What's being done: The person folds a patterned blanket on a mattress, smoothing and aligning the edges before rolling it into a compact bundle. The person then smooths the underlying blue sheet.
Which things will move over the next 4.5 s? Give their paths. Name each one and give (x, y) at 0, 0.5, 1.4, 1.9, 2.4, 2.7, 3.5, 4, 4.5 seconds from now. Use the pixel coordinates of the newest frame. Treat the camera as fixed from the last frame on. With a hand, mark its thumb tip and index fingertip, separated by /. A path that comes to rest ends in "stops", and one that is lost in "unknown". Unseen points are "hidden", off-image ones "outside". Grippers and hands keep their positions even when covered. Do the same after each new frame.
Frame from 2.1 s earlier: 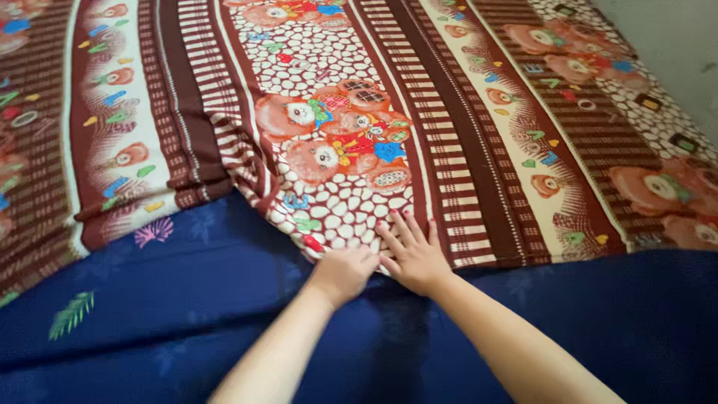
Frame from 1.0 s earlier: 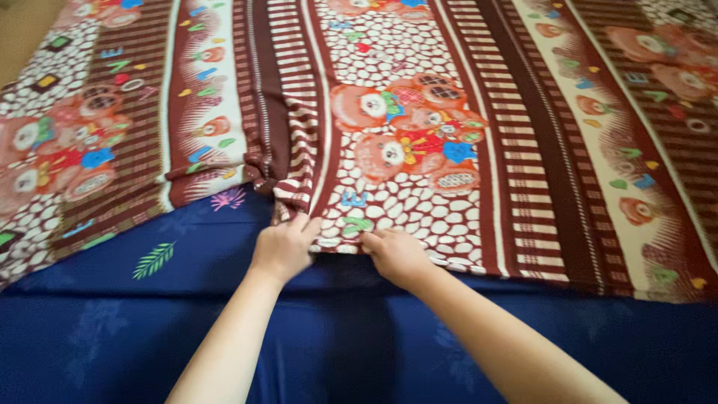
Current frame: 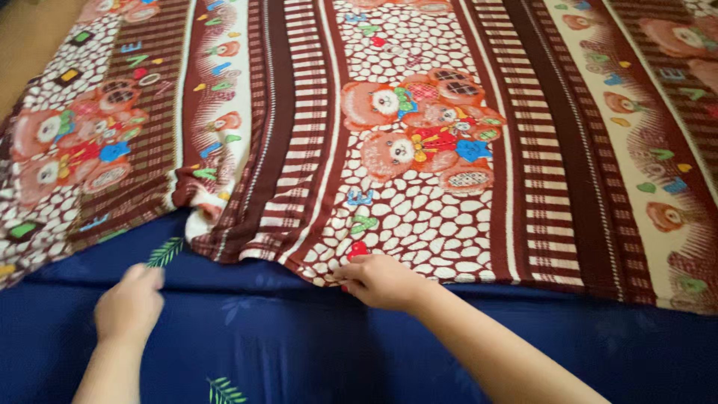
brown teddy bear patterned blanket: (398, 132) (424, 132) (476, 131) (474, 126) (492, 114) (489, 99) (397, 92) stops
left hand: (152, 292)/(159, 282) (401, 300)/(407, 272) (480, 282)/(486, 278) (541, 273)/(553, 246) (608, 288)/(618, 242) (632, 282)/(625, 248) (671, 318)/(673, 288) (630, 104)/(627, 54) unknown
right hand: (348, 288)/(337, 278) (488, 299)/(491, 276) (529, 292)/(528, 283) (585, 248)/(613, 217) (708, 267)/outside outside outside outside unknown

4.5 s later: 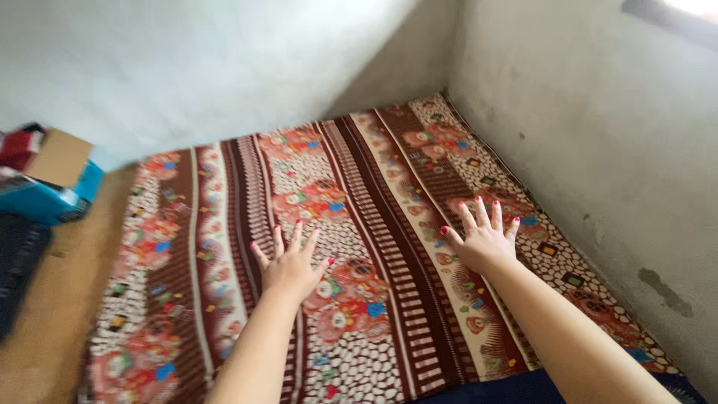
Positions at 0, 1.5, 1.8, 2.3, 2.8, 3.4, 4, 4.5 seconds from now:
left hand: (328, 262)/(316, 229) outside outside outside outside/(2, 108) outside/(31, 99) outside outside
right hand: (444, 231)/(464, 202) (242, 117)/(269, 84) (178, 121)/(212, 88) (64, 130)/(114, 98) (47, 137)/(110, 113) (74, 145)/(128, 123) outside outside

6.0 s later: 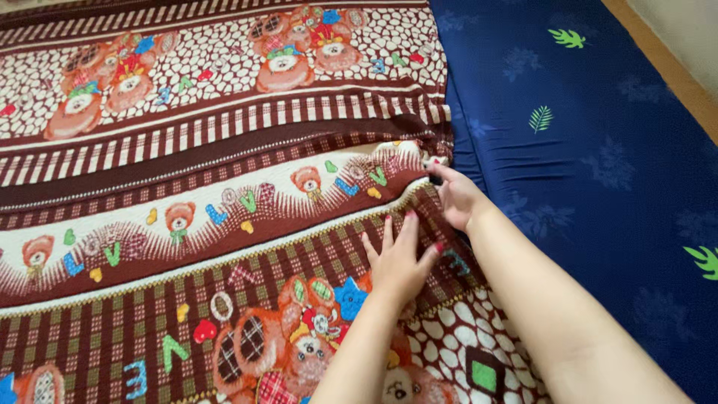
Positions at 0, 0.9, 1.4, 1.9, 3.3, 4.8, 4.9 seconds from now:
brown teddy bear patterned blanket: (230, 168) (253, 132) (255, 114) (268, 107) (189, 253) (222, 254) (207, 261)
left hand: (439, 249)/(411, 213) (455, 229)/(426, 184) (456, 234)/(428, 181) (448, 233)/(420, 181) (484, 391)/(489, 344) outside outside
right hand: (431, 162)/(414, 166) (517, 198)/(523, 220) (443, 134)/(450, 133) (479, 119)/(483, 114) (511, 386)/(512, 379) (470, 299)/(479, 283) (463, 322)/(466, 306)

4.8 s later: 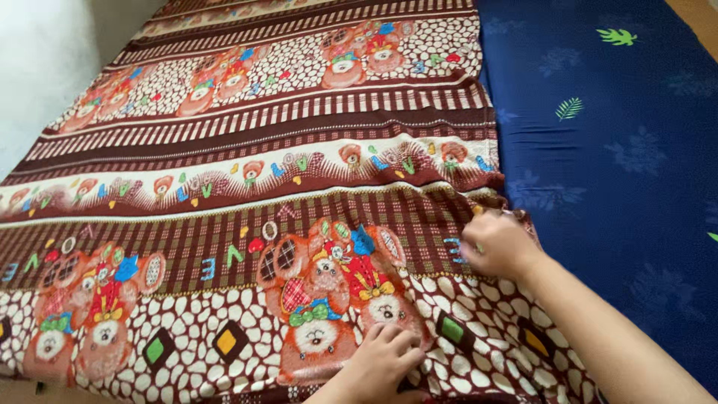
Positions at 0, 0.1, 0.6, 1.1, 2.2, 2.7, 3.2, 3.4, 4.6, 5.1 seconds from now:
brown teddy bear patterned blanket: (275, 168) (266, 173) (252, 163) (260, 166) (264, 175) (234, 225) (244, 264) (249, 257) (245, 236) (236, 196)
left hand: (427, 393)/(423, 356) (419, 380)/(422, 359) outside outside/(488, 380) outside outside outside outside/(263, 372) outside (313, 345)/(312, 321)
right hand: (466, 247)/(476, 236) (457, 265)/(461, 253) (486, 294)/(479, 272) (545, 322)/(576, 307) (581, 373)/(585, 360) outside/(403, 383) outside (343, 375)/(333, 356) outside (427, 278)/(437, 258)

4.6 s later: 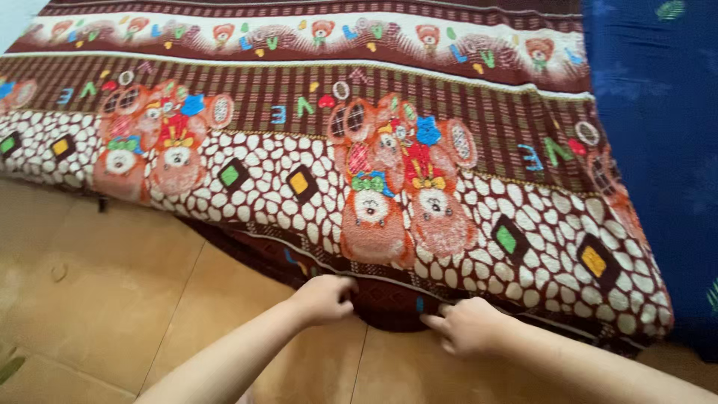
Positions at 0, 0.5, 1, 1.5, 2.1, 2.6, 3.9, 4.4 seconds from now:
brown teddy bear patterned blanket: (325, 123) (325, 77) (319, 37) (340, 42) (337, 43) (337, 43) (304, 113) (302, 119)
left hand: (348, 303)/(350, 293) (423, 217)/(424, 195) (527, 237)/(517, 195) (535, 192)/(528, 149) (524, 197)/(502, 158) (499, 219)/(477, 178) (226, 247)/(225, 250) (208, 236)/(210, 240)
right hand: (442, 342)/(426, 317) (539, 180)/(554, 163) (575, 176)/(599, 163) (568, 138)/(598, 115) (554, 158)/(566, 128) (560, 181)/(587, 158) (327, 244)/(333, 245) (268, 264)/(263, 270)

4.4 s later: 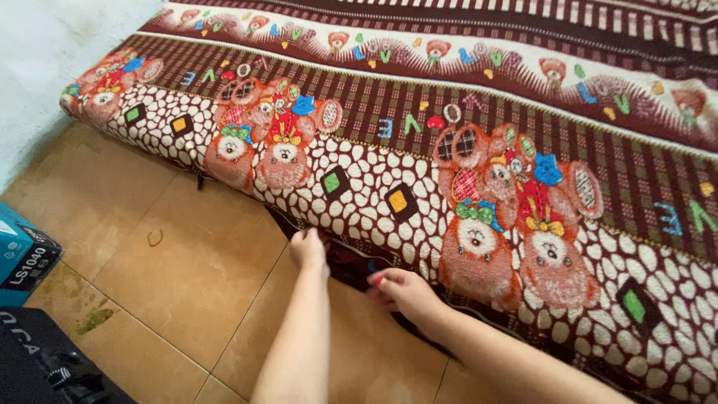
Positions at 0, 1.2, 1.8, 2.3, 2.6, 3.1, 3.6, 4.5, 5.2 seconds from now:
brown teddy bear patterned blanket: (421, 129) (418, 176) (413, 174) (449, 157) (452, 167) (464, 177) (479, 164) (509, 168) (511, 174)
left hand: (311, 229)/(310, 233) (298, 210)/(331, 184) (318, 226)/(334, 220) (431, 280)/(442, 283) (438, 275)/(452, 265) (447, 258)/(467, 246) (531, 331)/(532, 324) (597, 362)/(610, 350) (597, 397)/(601, 390)
right hand: (381, 280)/(371, 283) (409, 239)/(394, 221) (418, 284)/(400, 283) (538, 266)/(542, 264) (680, 273)/outside outside outside (634, 379)/outside (700, 403)/outside

